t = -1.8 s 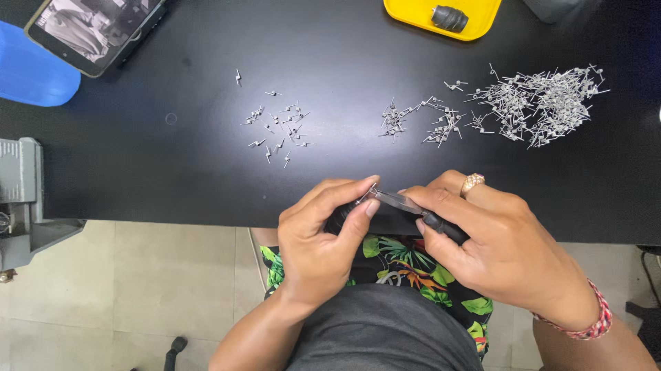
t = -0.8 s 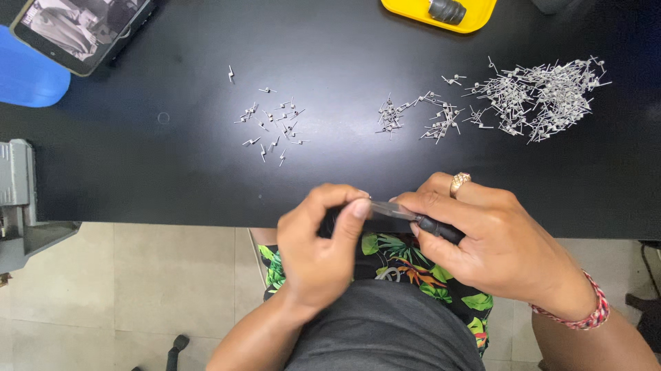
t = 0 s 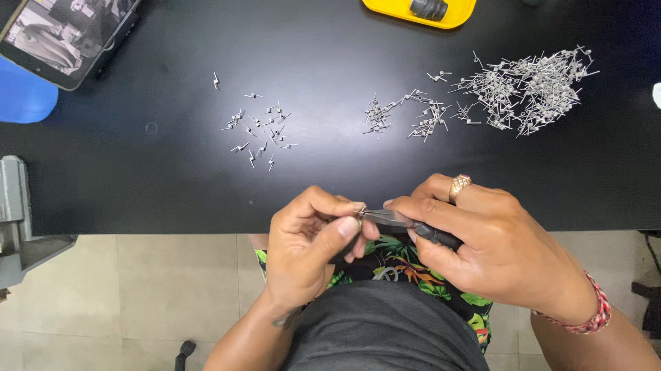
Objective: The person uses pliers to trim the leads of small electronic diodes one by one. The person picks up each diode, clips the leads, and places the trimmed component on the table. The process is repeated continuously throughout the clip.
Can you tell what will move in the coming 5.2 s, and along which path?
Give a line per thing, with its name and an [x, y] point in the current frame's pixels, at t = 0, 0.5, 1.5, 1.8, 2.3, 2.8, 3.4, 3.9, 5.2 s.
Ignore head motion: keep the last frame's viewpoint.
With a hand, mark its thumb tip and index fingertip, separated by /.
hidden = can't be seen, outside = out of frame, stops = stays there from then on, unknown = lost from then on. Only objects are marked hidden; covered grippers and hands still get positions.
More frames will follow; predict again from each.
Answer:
black-handled pliers: [414, 225] [481, 155] [456, 157] [454, 183] [450, 182] [422, 202] [419, 208] [414, 213] [464, 180]
black chuck with metal pin: [341, 245] [262, 212] [351, 214] [364, 215] [366, 222] [352, 223] [337, 212] [328, 213] [312, 227]
small coiled wire component: [362, 211] [308, 172] [195, 92] stops
small coiled wire component: hidden hidden hidden [406, 193] [399, 196] [371, 182] [368, 180] [365, 190] [324, 185]
left hand: [353, 224]/[353, 216] [261, 182]/[255, 152] [377, 203]/[391, 185] [396, 204]/[398, 195] [389, 200]/[393, 196] [361, 192]/[364, 185] [366, 192]/[364, 176] [356, 192]/[356, 188] [317, 199]/[319, 190]
right hand: [409, 231]/[388, 210] [476, 163]/[470, 147] [438, 160]/[444, 142] [412, 192]/[429, 173] [412, 195]/[427, 177] [419, 203]/[402, 181] [422, 214]/[405, 188] [419, 221]/[398, 194] [456, 190]/[452, 167]

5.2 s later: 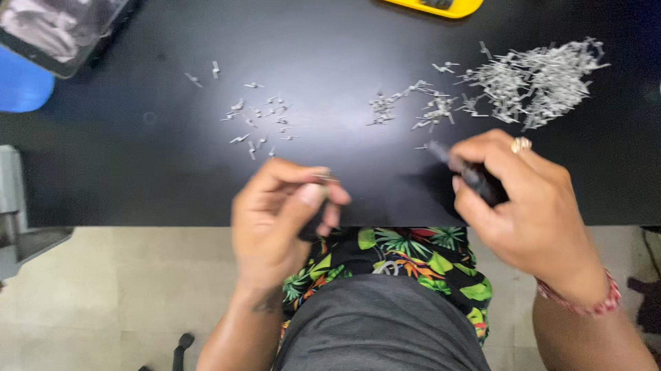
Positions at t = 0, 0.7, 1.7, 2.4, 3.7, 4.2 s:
black-handled pliers: [467, 173] [432, 164] [451, 203] [425, 204] [431, 218] [421, 215]
black chuck with metal pin: [312, 220] [315, 207] [360, 225] [350, 228] [340, 239] [338, 244]
small coiled wire component: [424, 147] hidden [379, 183] [374, 185] [364, 202] [359, 208]
left hand: [317, 191]/[319, 182] [347, 195]/[351, 167] [369, 192]/[374, 187] [366, 197]/[370, 180] [358, 209]/[353, 178] [353, 212]/[353, 209]
right hand: [459, 183]/[456, 160] [414, 157]/[412, 156] [424, 206]/[419, 181] [422, 204]/[402, 181] [428, 216]/[408, 193] [418, 216]/[401, 189]

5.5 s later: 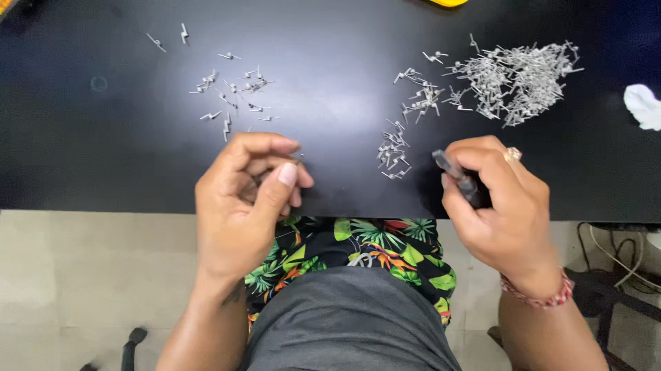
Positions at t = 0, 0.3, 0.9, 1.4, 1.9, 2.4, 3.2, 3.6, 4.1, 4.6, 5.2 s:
black-handled pliers: [461, 179] [424, 178] [461, 173] [449, 189] [414, 194] [410, 201] [412, 210] [421, 206] [407, 233] [468, 196] [416, 177]
black chuck with metal pin: [271, 191] [327, 185] [358, 207] [361, 205] [338, 211] [315, 195] [337, 237] [330, 234] [312, 225] [242, 189] [313, 181]
small coiled wire component: hidden hidden [401, 182] [398, 183] [362, 168] [361, 179] [357, 193] [353, 190] [353, 221] [326, 166] [295, 104]
left hand: [289, 166]/[292, 152] [335, 190]/[342, 165] [387, 201]/[389, 182] [383, 195]/[388, 184] [350, 175]/[356, 171] [351, 173]/[354, 182] [355, 208]/[349, 202] [350, 197]/[343, 164] [351, 223]/[346, 220] [255, 181]/[227, 166] [328, 183]/[332, 160]
right hand: [453, 173]/[450, 170] [426, 167]/[409, 160] [412, 186]/[435, 171] [405, 189]/[419, 172] [409, 190]/[393, 168] [405, 202]/[384, 179] [411, 210]/[385, 190] [421, 205]/[398, 181] [408, 222]/[383, 205] [456, 184]/[454, 180] [423, 163]/[402, 165]

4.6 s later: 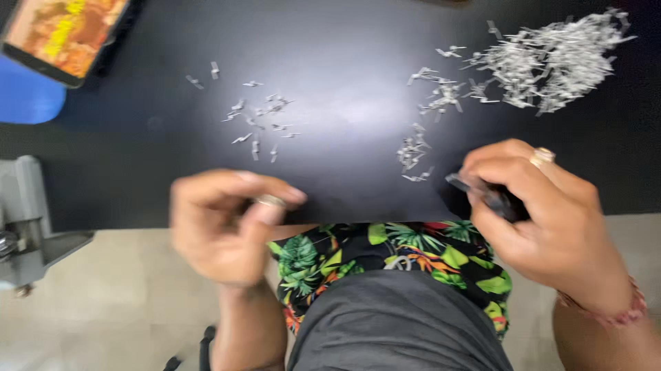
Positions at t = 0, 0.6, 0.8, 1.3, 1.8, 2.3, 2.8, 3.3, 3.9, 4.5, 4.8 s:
black-handled pliers: [490, 196] [433, 180] [471, 171] [437, 182] [469, 176] [453, 199] [429, 197] [431, 203] [428, 206] [427, 212] [427, 220]
black chuck with metal pin: [258, 207] [327, 193] [370, 206] [361, 201] [379, 213] [357, 219] [354, 222] [342, 206] [342, 220] [336, 219] [327, 218]
small coiled wire component: [342, 176] [310, 120] stops
small coiled wire component: hidden hidden hidden hidden [416, 190] [375, 172] [376, 180] [375, 177] [373, 183] [374, 190] [374, 199]
left hand: [270, 199]/[244, 187] [340, 194]/[343, 172] [391, 200]/[398, 185] [388, 187]/[390, 171] [407, 203]/[406, 176] [366, 183]/[371, 176] [365, 185]/[375, 182] [376, 192]/[376, 171] [365, 193]/[363, 189] [367, 196]/[365, 193] [363, 201]/[363, 200]
right hand: [477, 184]/[472, 180] [440, 165]/[416, 169] [438, 161]/[444, 156] [449, 172]/[428, 170] [427, 193]/[446, 178] [429, 203]/[423, 177] [424, 196]/[400, 174] [427, 205]/[408, 181] [425, 211]/[401, 185] [423, 215]/[397, 194] [424, 223]/[398, 199]

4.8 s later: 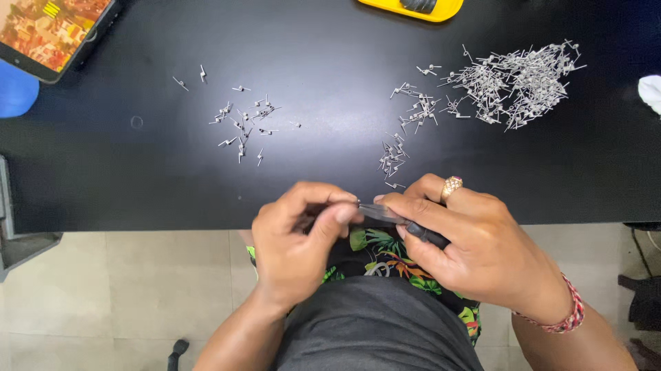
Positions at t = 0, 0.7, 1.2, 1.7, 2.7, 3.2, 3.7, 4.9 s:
black-handled pliers: [407, 224] [414, 219] [405, 217] [404, 218] [438, 194] [433, 205] [413, 204] [398, 223]
black chuck with metal pin: [312, 220] [336, 235] [324, 241] [301, 221] [340, 223] [343, 228] [331, 225] [316, 227]
small coiled wire component: [393, 185] [393, 185] [393, 185] [393, 185] [393, 205] [390, 213] [350, 182] [349, 204]
left hand: [347, 204]/[347, 203] [345, 208]/[349, 203] [343, 216]/[341, 209] [335, 215]/[333, 213] [374, 216]/[382, 205] [382, 221]/[377, 211] [343, 191]/[346, 186] [339, 200]/[341, 204]
right hand: [404, 226]/[381, 203] [410, 221]/[388, 197] [401, 218]/[384, 194] [402, 222]/[386, 194] [401, 207]/[417, 195] [395, 213]/[410, 203] [407, 203]/[389, 181] [402, 229]/[374, 209]

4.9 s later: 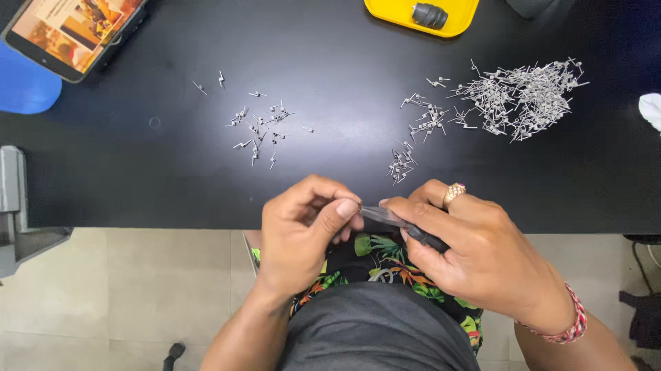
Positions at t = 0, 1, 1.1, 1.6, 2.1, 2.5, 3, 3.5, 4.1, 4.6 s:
black-handled pliers: [408, 226] [422, 220] [418, 220] [411, 239] [426, 190] [413, 189] [448, 210] [423, 212] [414, 211] [413, 215]
black chuck with metal pin: [328, 227] [339, 244] [339, 244] [324, 235] [237, 188] [306, 197] [368, 226] [342, 229] [341, 213] [335, 224]
small coiled wire component: [360, 206] [360, 208] [361, 210] [361, 232] [294, 150] stops
small coiled wire component: hidden hidden hidden hidden hidden hidden [400, 213] [360, 188] [367, 192] [365, 191]
left hand: [351, 201]/[353, 205] [358, 216]/[355, 197] [358, 217]/[356, 210] [357, 232]/[355, 230] [244, 150]/[246, 155] [324, 198]/[326, 176] [395, 222]/[393, 198] [352, 194]/[359, 190] [365, 212]/[376, 187] [359, 202]/[355, 195]
right hand: [412, 231]/[385, 211] [422, 222]/[401, 197] [418, 221]/[399, 198] [408, 238]/[390, 214] [429, 184]/[412, 179] [415, 184]/[399, 177] [407, 216]/[420, 201] [418, 209]/[400, 187] [414, 212]/[393, 192] [415, 220]/[391, 196]

